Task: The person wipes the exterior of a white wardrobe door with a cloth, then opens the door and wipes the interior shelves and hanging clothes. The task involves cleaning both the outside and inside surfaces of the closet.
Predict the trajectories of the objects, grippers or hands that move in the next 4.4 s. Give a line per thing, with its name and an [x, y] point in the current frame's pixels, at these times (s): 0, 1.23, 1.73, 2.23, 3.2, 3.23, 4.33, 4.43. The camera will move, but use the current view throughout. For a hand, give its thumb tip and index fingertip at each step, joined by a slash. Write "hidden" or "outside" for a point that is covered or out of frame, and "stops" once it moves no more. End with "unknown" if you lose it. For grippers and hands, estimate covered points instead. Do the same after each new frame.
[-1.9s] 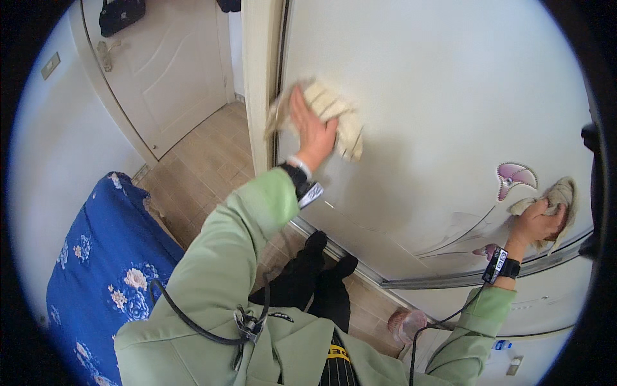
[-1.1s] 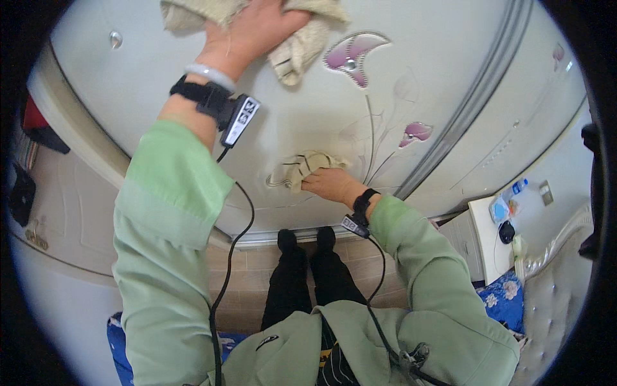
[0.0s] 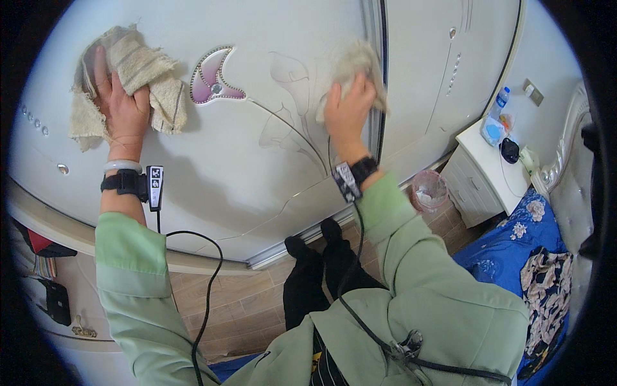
beige-grey cloth: [355, 82] [347, 111] [344, 122] [342, 128] [345, 125] [343, 113] [335, 113] [332, 75]
right hand: [333, 89]/[359, 74] [336, 106]/[354, 86] [337, 112]/[360, 93] [339, 115]/[362, 100] [341, 118]/[359, 98] [338, 113]/[356, 90] [327, 112]/[353, 96] [314, 84]/[338, 62]

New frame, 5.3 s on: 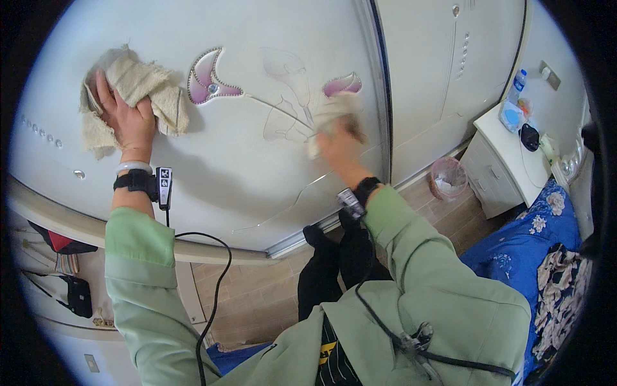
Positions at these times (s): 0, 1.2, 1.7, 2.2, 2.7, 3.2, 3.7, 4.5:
cream striped cloth: [130, 96] [135, 105] [157, 115] [215, 166] [200, 220] [184, 209] [178, 180] [157, 137]
beige-grey cloth: [337, 124] [252, 121] outside [173, 70] [181, 65] [184, 58] [184, 55] [171, 67]
left hand: [142, 87]/[122, 65] [153, 85]/[132, 64] [181, 95]/[157, 70] [233, 164]/[227, 139] [193, 212]/[184, 227] [184, 201]/[166, 218] [198, 167]/[169, 176] [153, 123]/[123, 123]
right hand: [322, 134]/[331, 122] [260, 151]/[249, 142] outside [197, 98]/[183, 85] [202, 85]/[184, 74] [203, 76]/[184, 63] [203, 74]/[184, 60] [192, 93]/[175, 80]

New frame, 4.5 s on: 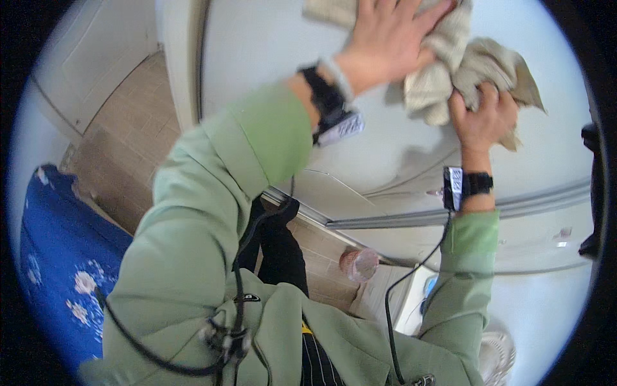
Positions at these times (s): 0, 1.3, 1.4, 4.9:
cream striped cloth: [415, 43] outside outside [295, 186]
beige-grey cloth: [490, 82] [365, 180] [357, 176] [501, 109]
left hand: [437, 45]/[440, 3] outside outside [310, 173]/[295, 168]
right hand: [454, 88]/[476, 81] [362, 168]/[367, 184] [362, 165]/[364, 176] [485, 103]/[497, 88]

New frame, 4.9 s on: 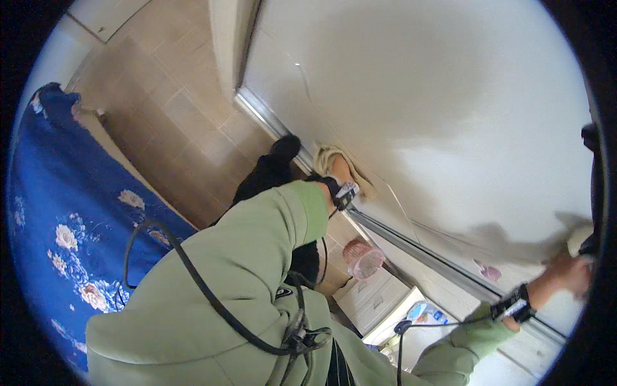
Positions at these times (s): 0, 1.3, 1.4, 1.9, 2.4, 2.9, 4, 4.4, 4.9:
cream striped cloth: [339, 169] [264, 227] [266, 228] [270, 229] [281, 217] [276, 211] [281, 210] stops
beige-grey cloth: [580, 246] [293, 260] [290, 264] [303, 265] [433, 224] [343, 190] [362, 206] [326, 136] [416, 229]
left hand: [363, 162]/[347, 147] [263, 234]/[269, 225] [263, 234]/[270, 226] [263, 232]/[272, 224] [270, 220]/[278, 211] [263, 218]/[275, 202] [272, 222]/[279, 208] [272, 220]/[278, 205] [276, 221]/[283, 209]
right hand: [575, 228]/[590, 225] [280, 264]/[285, 255] [278, 266]/[284, 256] [293, 268]/[304, 262] [425, 227]/[430, 230] [350, 184]/[347, 186] [346, 184]/[358, 185] [319, 148]/[336, 142] [433, 229]/[431, 220]

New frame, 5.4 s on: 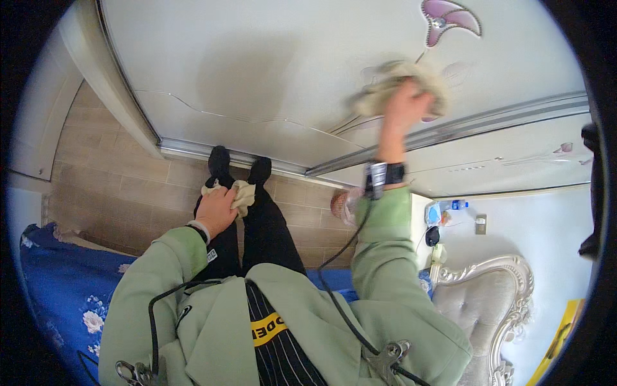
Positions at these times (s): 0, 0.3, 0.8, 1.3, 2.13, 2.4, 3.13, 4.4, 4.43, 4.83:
cream striped cloth: [232, 196] [233, 195] [232, 195] [233, 195] [232, 195] [232, 196] [155, 83] hidden hidden hidden
beige-grey cloth: [400, 91] [447, 81] [516, 52] [337, 45] [330, 21] hidden hidden outside outside [543, 48]
left hand: [234, 208]/[233, 194] [234, 207]/[232, 193] [234, 207]/[231, 193] [235, 205]/[232, 193] [234, 205]/[231, 192] [236, 205]/[232, 193] [161, 72]/[164, 71] unknown
right hand: [413, 76]/[419, 79] [437, 71]/[440, 78] [513, 30]/[512, 41] [327, 63]/[334, 60] [333, 32]/[339, 28] unknown

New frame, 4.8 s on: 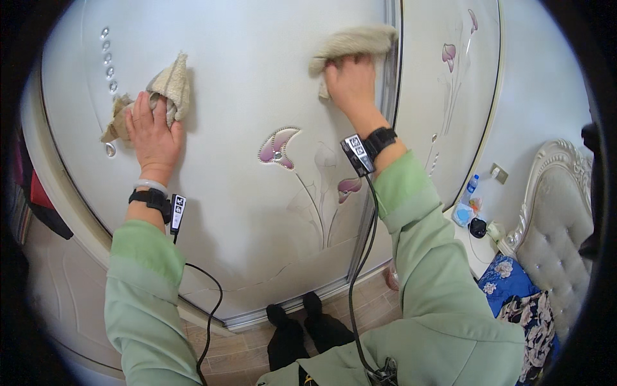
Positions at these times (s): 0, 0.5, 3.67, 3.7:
beige-grey cloth: [352, 53] [368, 118] [301, 280] [300, 279]
white sliding wardrobe door with flower design: [443, 101] [443, 101] [344, 216] [343, 214]
right hand: [327, 70]/[338, 57] [342, 122]/[350, 110] [277, 281]/[276, 270] [276, 282]/[275, 271]

